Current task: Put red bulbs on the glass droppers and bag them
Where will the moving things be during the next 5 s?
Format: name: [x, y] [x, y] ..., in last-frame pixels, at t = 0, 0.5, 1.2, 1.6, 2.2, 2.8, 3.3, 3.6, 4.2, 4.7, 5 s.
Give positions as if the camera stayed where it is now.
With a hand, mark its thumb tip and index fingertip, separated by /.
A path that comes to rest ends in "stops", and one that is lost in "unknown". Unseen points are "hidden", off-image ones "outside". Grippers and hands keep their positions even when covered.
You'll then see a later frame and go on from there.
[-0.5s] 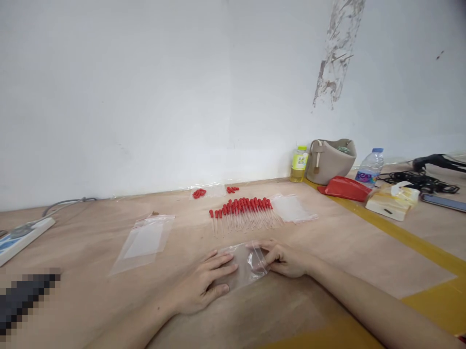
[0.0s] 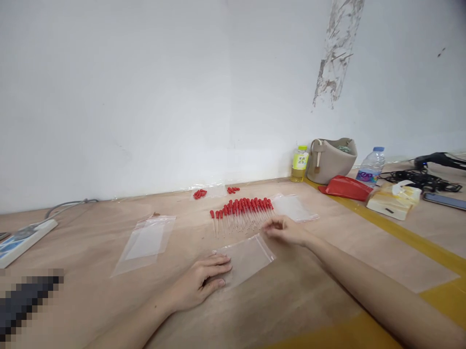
glass dropper with red bulb: hidden [268, 210] [278, 234] [259, 247] [248, 259] [248, 265] [244, 261] [245, 260] [246, 262] stops
glass dropper with red bulb: hidden hidden hidden hidden hidden [261, 210] [278, 216] [274, 233] [245, 254] stops
left hand: [224, 282]/[236, 267] [224, 283]/[235, 268] [223, 283]/[232, 269] [222, 279]/[228, 254] [224, 277]/[230, 266] [223, 275]/[228, 277] [222, 271]/[227, 272] [222, 271]/[227, 269] [222, 271]/[228, 255] [223, 272]/[231, 266] [222, 272]/[230, 265]
right hand: [267, 233]/[262, 231] [256, 198]/[255, 201] [287, 213]/[288, 218] [273, 235]/[276, 237] [271, 245]/[266, 241] [252, 200]/[251, 202] [286, 197]/[286, 197] [285, 217]/[287, 219] [260, 246]/[258, 248] [261, 209]/[259, 208] [254, 209]/[254, 205]

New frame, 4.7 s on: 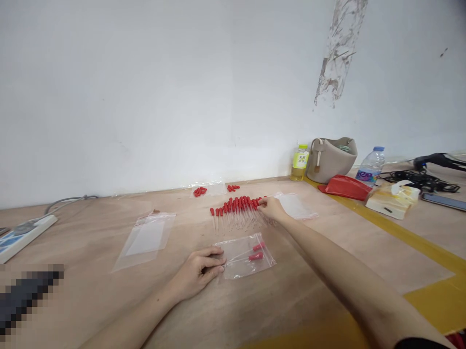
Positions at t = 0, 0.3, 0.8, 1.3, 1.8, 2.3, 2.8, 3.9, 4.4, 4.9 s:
glass dropper with red bulb: hidden [260, 211] [278, 204] [279, 226] [257, 243] [246, 250] [243, 251] [244, 250] [244, 250] [243, 254]
glass dropper with red bulb: hidden hidden hidden hidden hidden hidden hidden [257, 204] [278, 228] [259, 240]
left hand: [222, 268]/[230, 262] [222, 268]/[230, 262] [222, 267]/[229, 258] [222, 267]/[228, 257] [222, 267]/[228, 252] [223, 268]/[229, 252] [223, 267]/[229, 253] [223, 268]/[230, 254] [222, 267]/[231, 255] [223, 268]/[229, 251]
right hand: [260, 207]/[258, 206] [254, 207]/[254, 204] [274, 200]/[271, 201] [280, 222]/[288, 215] [266, 240]/[264, 236] [266, 251]/[264, 245] [260, 246]/[260, 244] [257, 190]/[257, 190] [288, 216]/[290, 214] [272, 230]/[276, 229]

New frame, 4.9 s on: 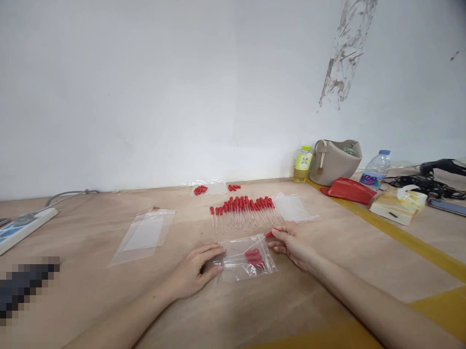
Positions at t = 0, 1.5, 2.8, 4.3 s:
clear zip bag: [244, 258] [243, 255] [245, 254] [217, 265]
glass dropper with red bulb: [258, 240] [238, 244] [238, 245] hidden
glass dropper with red bulb: hidden [254, 212] [256, 242] hidden
left hand: [221, 267]/[228, 251] [221, 267]/[232, 254] [222, 266]/[233, 252] [240, 298]/[246, 269]
right hand: [272, 231]/[276, 230] [256, 211]/[256, 203] [267, 234]/[268, 234] [258, 268]/[246, 258]

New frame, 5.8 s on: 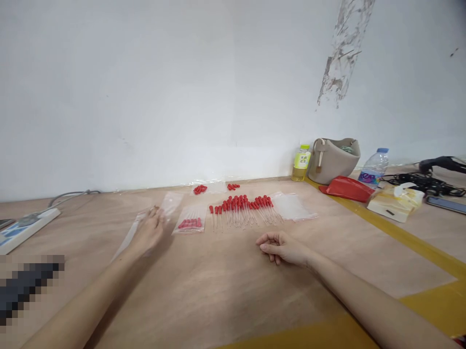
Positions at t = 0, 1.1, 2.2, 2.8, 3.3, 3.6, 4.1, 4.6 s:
clear zip bag: [160, 215] [234, 261] [242, 255] stops
glass dropper with red bulb: hidden [259, 213] [260, 244] [273, 230] [254, 245] [243, 255] stops
left hand: [162, 216]/[164, 211] [222, 279]/[237, 262] [226, 277]/[235, 249] [225, 277]/[234, 250] [225, 276]/[232, 246] [226, 276]/[233, 247] [223, 265]/[233, 255] [222, 264]/[233, 255]
right hand: [260, 247]/[259, 246] [258, 211]/[261, 214] [270, 228]/[273, 227] [282, 219]/[285, 217] [265, 246]/[267, 239] [257, 251]/[254, 247] [272, 212]/[269, 210] [259, 206]/[262, 203]

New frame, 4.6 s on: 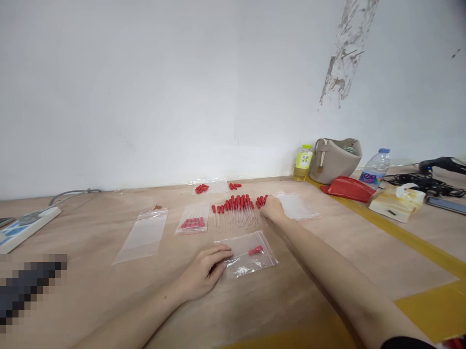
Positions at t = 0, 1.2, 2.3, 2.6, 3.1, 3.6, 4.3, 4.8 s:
glass dropper with red bulb: [266, 210] [271, 235] [250, 255] stops
glass dropper with red bulb: hidden hidden hidden hidden [264, 211] [267, 212] [261, 244] [246, 251]
right hand: [261, 205]/[264, 203] [276, 225]/[279, 223] [266, 252]/[265, 249] [266, 245]/[265, 244] [262, 210]/[262, 207] [264, 211]/[268, 200] [271, 236]/[273, 234] [267, 243]/[263, 239]

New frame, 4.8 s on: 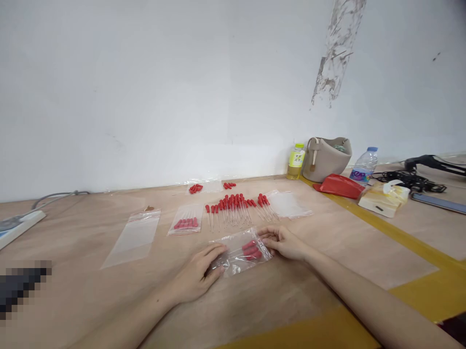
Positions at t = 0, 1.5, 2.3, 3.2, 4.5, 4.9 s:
glass dropper with red bulb: hidden [274, 226] [252, 240] [236, 243] [239, 247] [239, 247]
glass dropper with red bulb: hidden [253, 209] [253, 209] [253, 209] [273, 221] [255, 234]
right hand: [260, 242]/[256, 237] [274, 220]/[284, 209] [261, 233]/[260, 232] [258, 235]/[260, 232] [269, 219]/[280, 208] [261, 225]/[265, 224]

